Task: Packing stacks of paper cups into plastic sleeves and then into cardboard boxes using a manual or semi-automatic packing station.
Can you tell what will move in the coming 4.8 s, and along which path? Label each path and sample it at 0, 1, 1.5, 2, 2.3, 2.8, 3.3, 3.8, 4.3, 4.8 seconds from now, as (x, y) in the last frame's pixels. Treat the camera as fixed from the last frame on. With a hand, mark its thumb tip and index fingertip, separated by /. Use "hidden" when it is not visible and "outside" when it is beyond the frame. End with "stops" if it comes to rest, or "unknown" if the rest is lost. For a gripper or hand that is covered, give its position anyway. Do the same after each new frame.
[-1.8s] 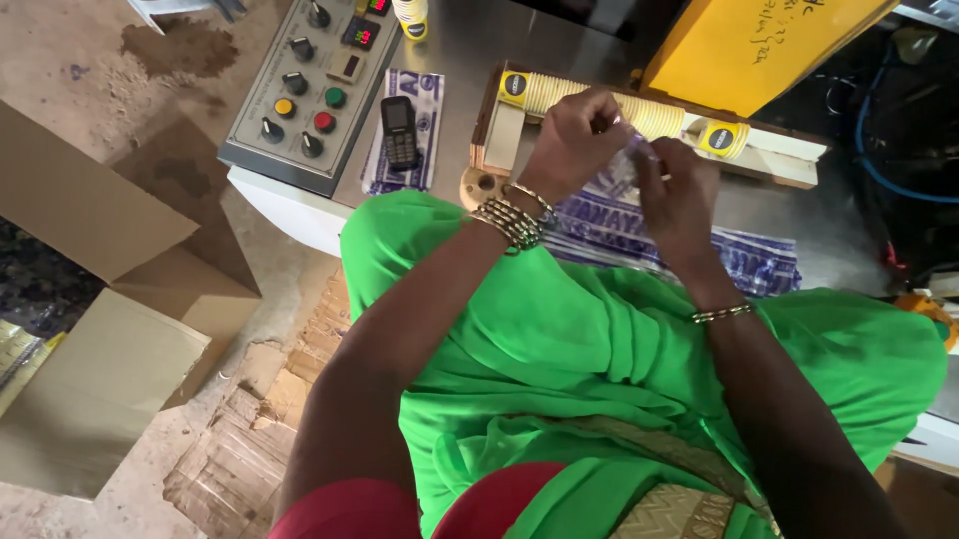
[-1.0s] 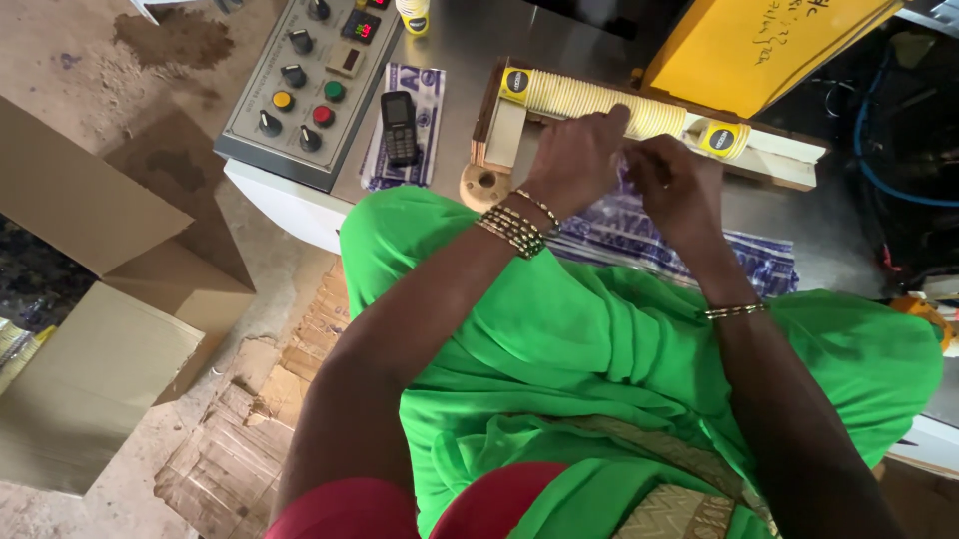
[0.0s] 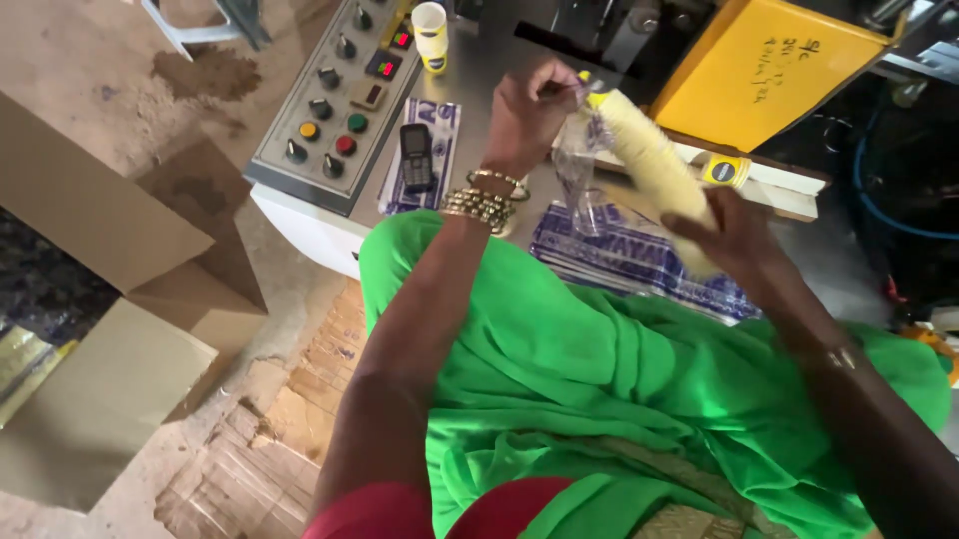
long stack of yellow paper cups: (653, 171) (729, 373) (712, 376) (685, 367) (732, 341) (749, 331) (772, 317) (949, 237) (735, 313) (772, 256)
clear plastic sleeve with purple print: (577, 157) (692, 225) (705, 219) (663, 337) (716, 333) (781, 305) (761, 281) (882, 229) (718, 281) (754, 211)
left hand: (579, 96)/(576, 93) (720, 192)/(728, 164) (667, 301)/(746, 262) (683, 448)/(731, 410) (735, 364)/(787, 310) (791, 371)/(828, 290) (780, 326)/(787, 302) (745, 212)/(766, 185) (720, 174)/(742, 154) (750, 165)/(753, 141)
right hand: (667, 221)/(694, 203) (747, 259)/(735, 223) (749, 295)/(755, 286) (752, 461)/(741, 424) (732, 426)/(747, 362) (727, 357)/(738, 302) (866, 263)/(870, 262) (771, 285)/(744, 295) (747, 170)/(739, 152) (784, 173)/(813, 186)

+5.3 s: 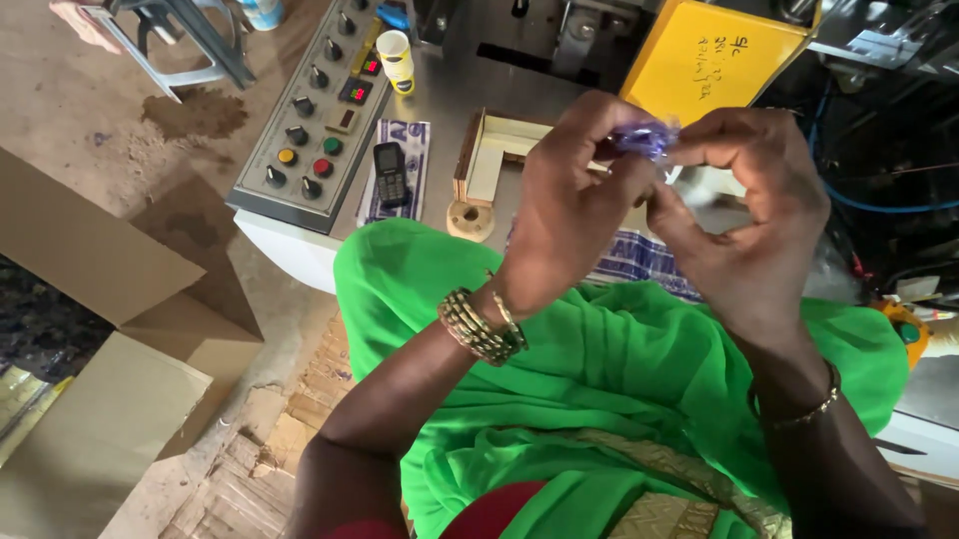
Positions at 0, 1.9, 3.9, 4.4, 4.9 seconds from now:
left hand: (648, 147)/(646, 138) outside (549, 271)/(534, 259) (541, 274)/(530, 263) (554, 264)/(542, 255)

